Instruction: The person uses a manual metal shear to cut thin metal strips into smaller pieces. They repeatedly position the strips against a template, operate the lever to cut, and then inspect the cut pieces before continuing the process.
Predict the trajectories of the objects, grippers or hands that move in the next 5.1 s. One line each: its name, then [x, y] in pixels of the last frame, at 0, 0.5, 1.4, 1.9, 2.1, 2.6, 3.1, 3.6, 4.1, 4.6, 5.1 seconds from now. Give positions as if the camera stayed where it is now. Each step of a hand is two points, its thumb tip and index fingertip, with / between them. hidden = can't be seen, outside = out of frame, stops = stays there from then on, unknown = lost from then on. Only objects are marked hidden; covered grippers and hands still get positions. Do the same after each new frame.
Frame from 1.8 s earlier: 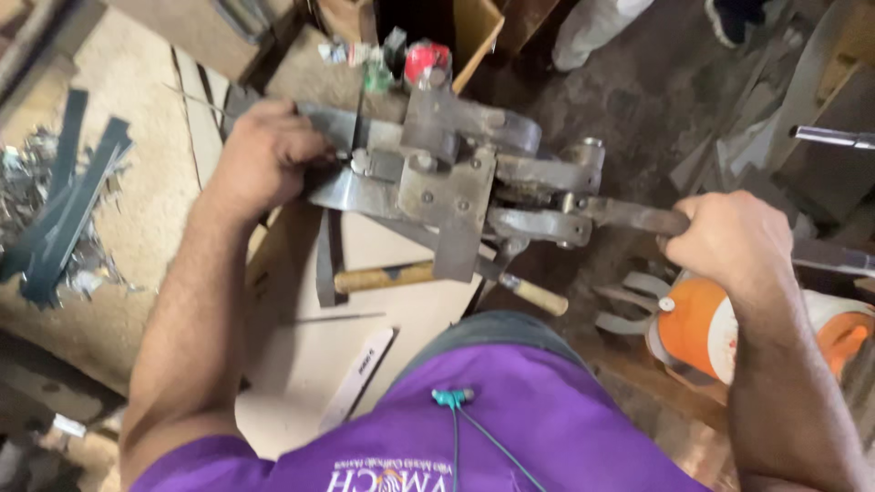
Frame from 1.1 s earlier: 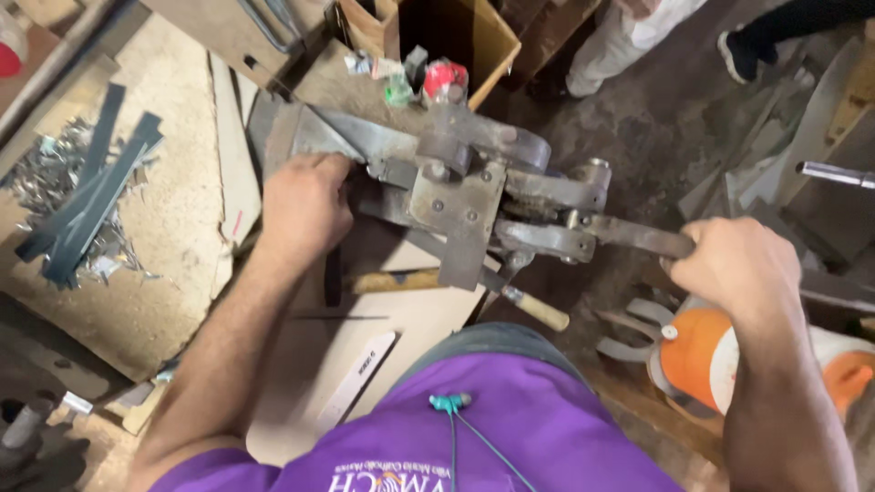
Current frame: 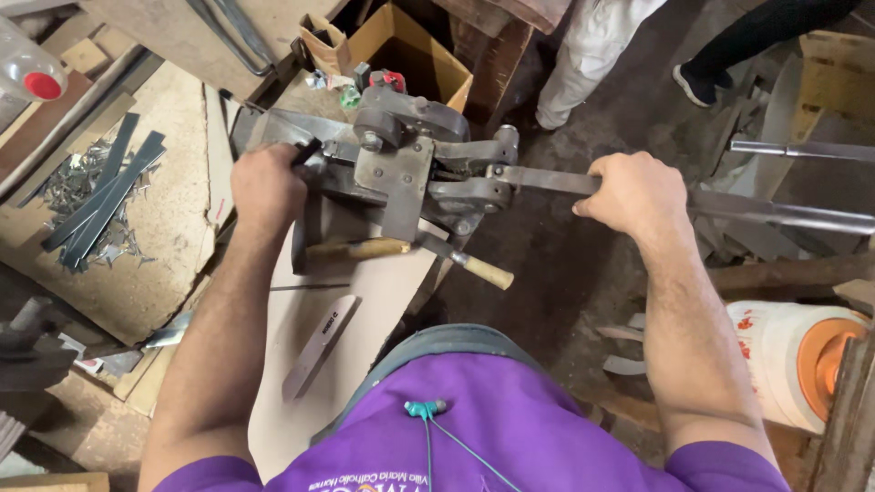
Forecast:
long bent steel strip: [306, 150] [338, 259] [277, 384] [278, 373] [280, 365] [282, 308] [298, 282] [283, 284] stops
pale pink printed template: [321, 344] [321, 344] [296, 365] [305, 370] [301, 371] [296, 344] [314, 310] [299, 314] stops
long steel lever handle: [690, 202] [653, 197] [524, 165] stops
left hand: [302, 170]/[295, 161] [297, 304]/[315, 299] [290, 394]/[276, 386] [290, 390]/[277, 384] [296, 385]/[280, 370] [285, 344]/[274, 314] [279, 308]/[226, 282] [241, 325]/[199, 316] [187, 342]/[189, 321] [198, 333]/[199, 332] [215, 332]/[205, 326]
right hand: [581, 213]/[595, 182] [547, 201]/[562, 171] [360, 332]/[339, 311] [373, 349]/[353, 330] [385, 343]/[354, 334] [388, 341]/[376, 320] [387, 318]/[382, 297] [375, 317]/[370, 296] stops

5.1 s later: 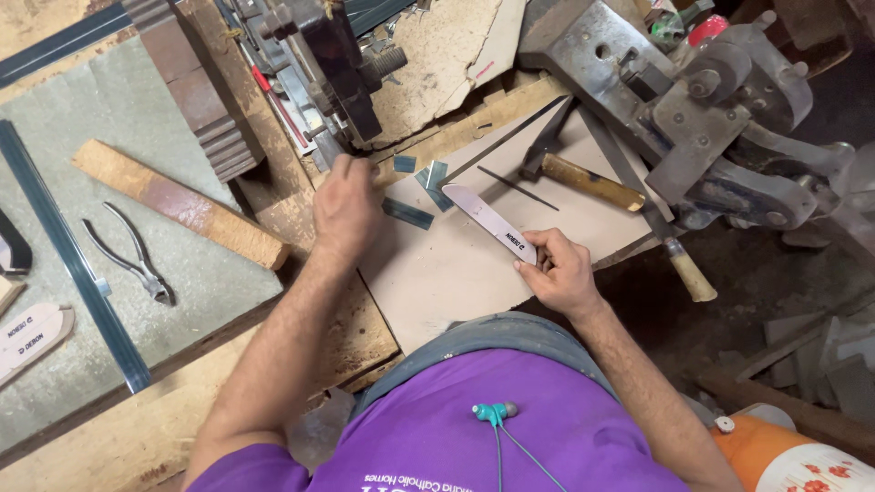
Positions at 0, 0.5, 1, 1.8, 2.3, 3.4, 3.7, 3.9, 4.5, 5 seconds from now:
oblong blue steel offcut: [439, 195] [439, 195] [439, 195] [439, 195] [439, 195] [439, 195] [439, 195] [428, 211] hidden hidden
left hand: [371, 180]/[365, 169] [369, 167]/[359, 169] [368, 171]/[352, 162] [367, 157]/[346, 163] [367, 156]/[343, 165] [323, 172]/[308, 177] [398, 194]/[382, 178] [442, 196]/[423, 145] [420, 221]/[402, 179] [397, 170]/[387, 166]

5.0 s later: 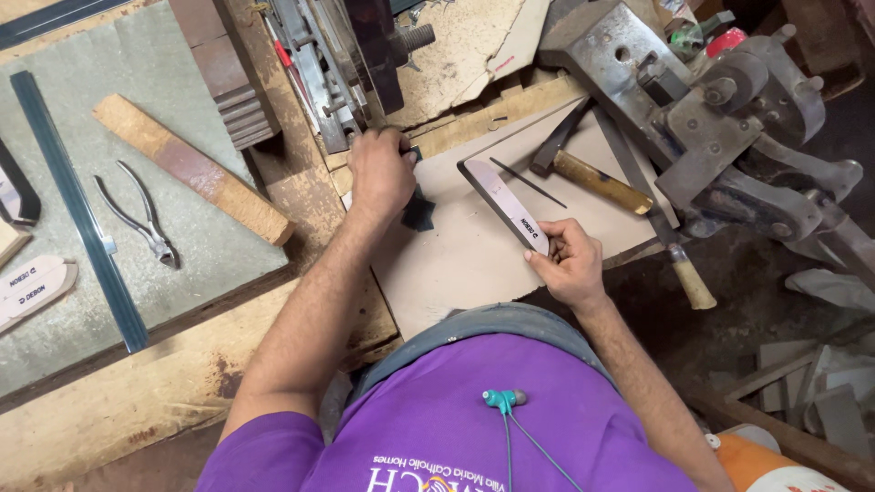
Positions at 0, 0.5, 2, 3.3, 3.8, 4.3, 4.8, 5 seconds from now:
long bent steel strip: [463, 163] [460, 167] [474, 159] [470, 184] [511, 255] [621, 81] [619, 57] [605, 63]
pale pink printed template: [507, 206] [504, 209] [499, 215] [500, 215] [597, 253] stops
long steel lever handle: [850, 243] [850, 243] [850, 243] [850, 243] [850, 243] outside outside outside
left hand: [415, 156]/[405, 151] [447, 233]/[443, 171] [470, 189]/[465, 160] [452, 218]/[472, 212] [485, 245]/[489, 240] [579, 117]/[607, 101] [597, 90]/[605, 79] [586, 99]/[587, 94]
right hand: [529, 250]/[539, 231] [529, 251]/[537, 230] [527, 263]/[535, 239] [528, 251]/[519, 242] [606, 213]/[604, 199] [802, 311]/[873, 280] [820, 350]/[857, 357] outside

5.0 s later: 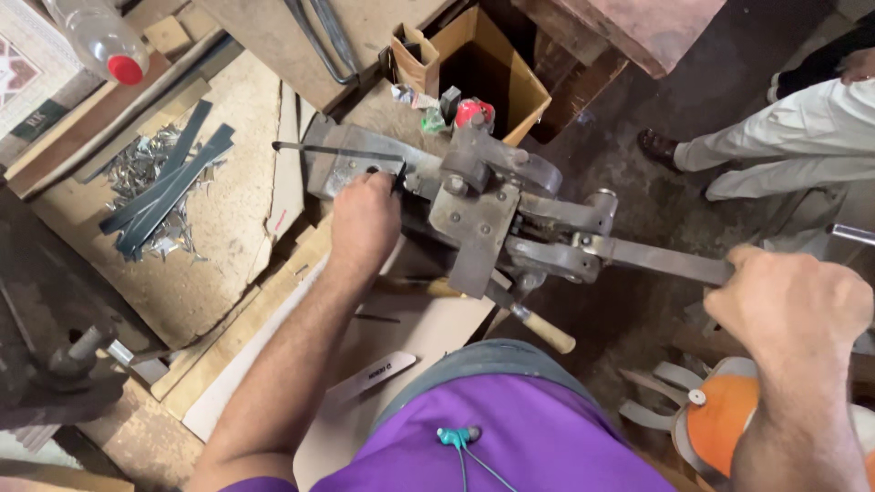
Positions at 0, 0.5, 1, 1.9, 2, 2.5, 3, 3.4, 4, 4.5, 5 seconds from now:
long bent steel strip: [386, 157] [393, 151] [393, 146] [394, 163] [392, 156] [396, 176] [394, 186] [396, 183] [402, 178] [407, 176] [397, 202]
long steel lever handle: [779, 283] [766, 305] [765, 304] [774, 305] [773, 304] [786, 318] [785, 317] [786, 322] [781, 327] [780, 328] [761, 305]
left hand: [389, 189]/[388, 185] [398, 196]/[395, 179] [395, 191]/[399, 183] [389, 206]/[401, 177] [388, 208]/[402, 180] [387, 220]/[405, 184] [384, 229]/[407, 189] [379, 230]/[408, 193] [382, 217]/[414, 188] [361, 196]/[401, 185] [359, 213]/[384, 214]
right hand: [732, 295]/[737, 274] [682, 300]/[709, 285] [682, 300]/[713, 291] [696, 307]/[717, 293] [688, 301]/[712, 290] [704, 315]/[723, 295] [722, 321]/[726, 298] [720, 322]/[729, 301] [711, 327]/[715, 311] [718, 324]/[719, 296] [666, 299]/[690, 261]

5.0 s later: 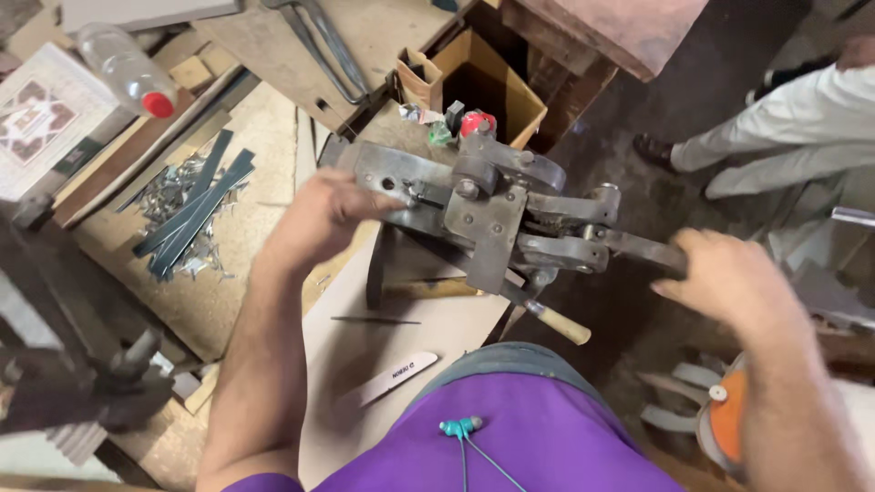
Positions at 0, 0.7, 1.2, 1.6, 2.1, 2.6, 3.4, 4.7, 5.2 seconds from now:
long bent steel strip: [390, 205] [377, 357] [359, 360] [361, 362] [357, 367] [343, 380] [335, 338] [354, 233] [395, 190]
pale pink printed template: [388, 380] [388, 380] [373, 359] [396, 350] [394, 366] [381, 376] [362, 361] [397, 364] [397, 364]
long steel lever handle: [745, 276] [631, 238] [631, 238] [631, 238] [631, 238] [631, 238] [631, 238] [631, 238] [755, 307]
left hand: [355, 218]/[377, 217] [317, 351]/[310, 320] [357, 372]/[343, 364] [363, 370]/[352, 367] [353, 385]/[352, 380] [344, 392]/[331, 382] [337, 367]/[325, 330] [336, 251]/[341, 251] [388, 205]/[382, 202]
right hand: [657, 280]/[676, 242] [432, 361]/[419, 357] [396, 366]/[389, 341] [441, 344]/[426, 323] [443, 366]/[433, 345] [441, 376]/[416, 357] [434, 375]/[421, 346] [512, 295]/[519, 269] [628, 280]/[650, 275]

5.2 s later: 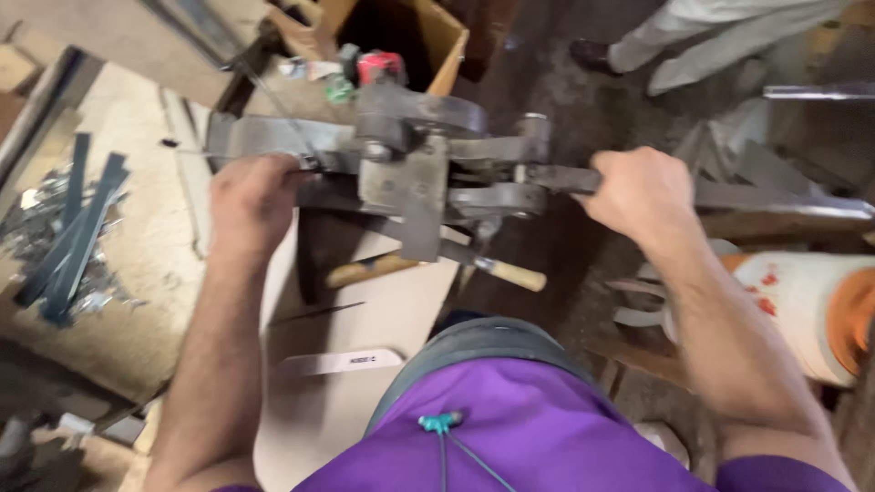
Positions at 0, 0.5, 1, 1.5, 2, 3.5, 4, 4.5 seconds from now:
long bent steel strip: [304, 153] [298, 166] [312, 156] [316, 157] [298, 164] [172, 395] [223, 328] [247, 316]
pale pink printed template: [342, 362] [342, 362] [342, 362] [342, 362] [342, 362] [309, 368] [244, 355] [243, 365]
long steel lever handle: [704, 194] [700, 208] [702, 217] [705, 217] [705, 224] [493, 178] stops
left hand: [301, 173]/[291, 171] [289, 188]/[288, 182] [295, 186]/[294, 184] [291, 180]/[297, 173] [293, 184]/[290, 180] [175, 404]/[165, 388] [220, 340]/[218, 317] [245, 333]/[240, 309]
right hand: [577, 194]/[598, 184] [616, 218]/[619, 204] [613, 226]/[618, 215] [619, 225]/[617, 213] [620, 229]/[617, 216] [400, 345]/[401, 332] [337, 365]/[335, 332] [355, 366]/[349, 331]

